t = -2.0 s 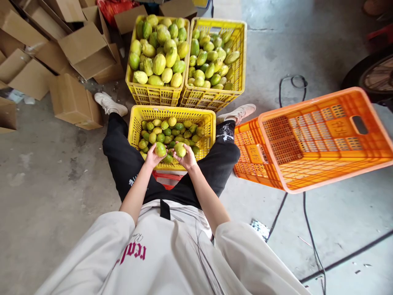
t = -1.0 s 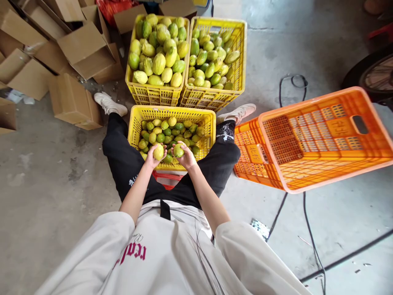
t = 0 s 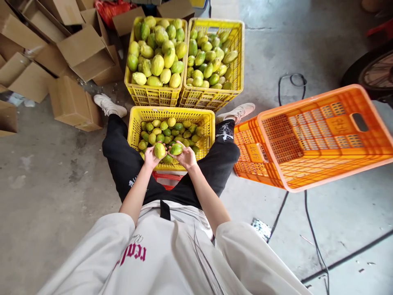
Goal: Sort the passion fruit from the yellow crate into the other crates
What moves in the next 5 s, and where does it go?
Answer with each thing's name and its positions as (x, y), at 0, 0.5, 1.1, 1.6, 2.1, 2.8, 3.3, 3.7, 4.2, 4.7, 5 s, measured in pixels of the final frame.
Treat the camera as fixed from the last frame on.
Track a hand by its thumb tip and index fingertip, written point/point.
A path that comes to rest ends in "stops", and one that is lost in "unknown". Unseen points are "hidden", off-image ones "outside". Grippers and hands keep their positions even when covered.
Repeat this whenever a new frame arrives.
yellow-green passion fruit: (160, 151) (160, 154) (161, 151) (161, 152) (159, 154) (159, 153) (160, 153) (161, 155) (162, 155) (156, 145) (135, 106)
green passion fruit: (176, 149) (178, 151) (175, 149) (181, 149) (184, 148) (179, 145) (180, 154) (204, 114) hidden hidden hidden
left hand: (155, 146)/(160, 140) (159, 147)/(161, 144) (157, 145)/(163, 144) (157, 146)/(165, 144) (158, 145)/(160, 145) (158, 145)/(161, 144) (157, 146)/(162, 143) (158, 147)/(163, 144) (159, 147)/(164, 145) (151, 140)/(153, 138) (133, 100)/(131, 100)
right hand: (181, 148)/(179, 140) (179, 145)/(179, 143) (178, 147)/(176, 140) (182, 143)/(180, 141) (185, 141)/(182, 141) (182, 142)/(182, 138) (178, 147)/(181, 147) (209, 107)/(209, 109) (193, 140)/(191, 136) unknown

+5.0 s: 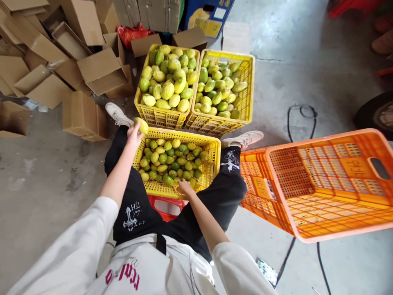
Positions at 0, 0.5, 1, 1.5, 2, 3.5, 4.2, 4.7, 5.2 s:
yellow-green passion fruit: (141, 126) (140, 86) (146, 83) stops
yellow passion fruit: hidden hidden hidden hidden (155, 154) (165, 164) (159, 172) (158, 180) (162, 176)
bumpy yellow passion fruit: hidden hidden hidden (177, 181) (174, 174) (194, 166) (184, 175) (184, 180) (186, 178)
left hand: (140, 120)/(139, 119) (143, 89)/(134, 79) (143, 89)/(140, 72) (144, 100)/(137, 80) (159, 159)/(158, 151) (171, 161)/(166, 160) (153, 165)/(159, 164) (162, 171)/(163, 172) (160, 168)/(163, 171)

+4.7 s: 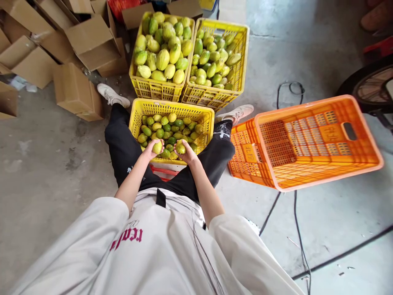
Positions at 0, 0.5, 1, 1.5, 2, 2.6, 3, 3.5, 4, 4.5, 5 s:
left hand: (160, 139)/(161, 140) (157, 138)/(161, 140) (155, 135)/(158, 138) (158, 139)/(158, 140) (150, 136)/(157, 136) (150, 135)/(155, 137) (155, 139)/(159, 138) (153, 139)/(159, 136) (157, 141)/(158, 139) (159, 139)/(158, 139) (153, 137)/(159, 137)
right hand: (181, 139)/(179, 141) (183, 138)/(182, 140) (185, 139)/(180, 138) (182, 139)/(181, 140) (187, 137)/(183, 138) (189, 138)/(183, 136) (189, 137)/(186, 138) (189, 138)/(185, 137) (189, 137)/(181, 138) (188, 136)/(184, 139) (192, 138)/(185, 136)

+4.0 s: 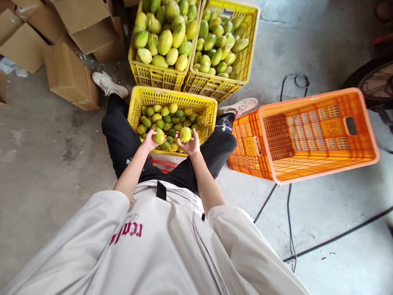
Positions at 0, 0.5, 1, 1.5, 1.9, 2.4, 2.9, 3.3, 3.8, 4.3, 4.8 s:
yellow passion fruit: (159, 137) (157, 137) (158, 135) (157, 137) (158, 138) (155, 138) (153, 137) (156, 133) (150, 134) (159, 134) (155, 139)
left hand: (157, 132)/(159, 130) (159, 130)/(159, 130) (153, 127)/(159, 127) (158, 128)/(159, 129) (157, 130)/(160, 130) (159, 129)/(159, 131) (150, 127)/(157, 130) (154, 126)/(156, 127) (148, 123)/(151, 129) (157, 127)/(160, 127) (157, 129)/(158, 132)

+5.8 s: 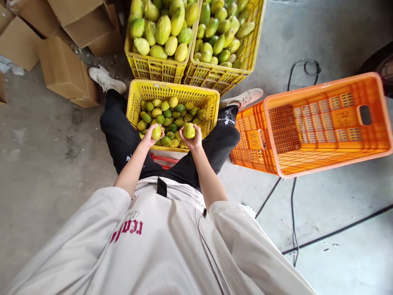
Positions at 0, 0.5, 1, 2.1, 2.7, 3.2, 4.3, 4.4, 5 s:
bumpy yellow passion fruit: (189, 131) (187, 129) (189, 130) (187, 133) (189, 132) (182, 136) (182, 133) (184, 133) (181, 130)
left hand: (158, 123)/(160, 124) (153, 122)/(161, 124) (157, 123)/(161, 125) (160, 124)/(160, 126) (150, 120)/(159, 125) (157, 124)/(158, 125) (161, 123)/(160, 126) (163, 123)/(161, 127) (151, 123)/(158, 124)
right hand: (193, 123)/(189, 124) (193, 124)/(186, 122) (193, 122)/(187, 124) (190, 122)/(186, 126) (194, 127)/(189, 125) (183, 125)/(182, 127) stops

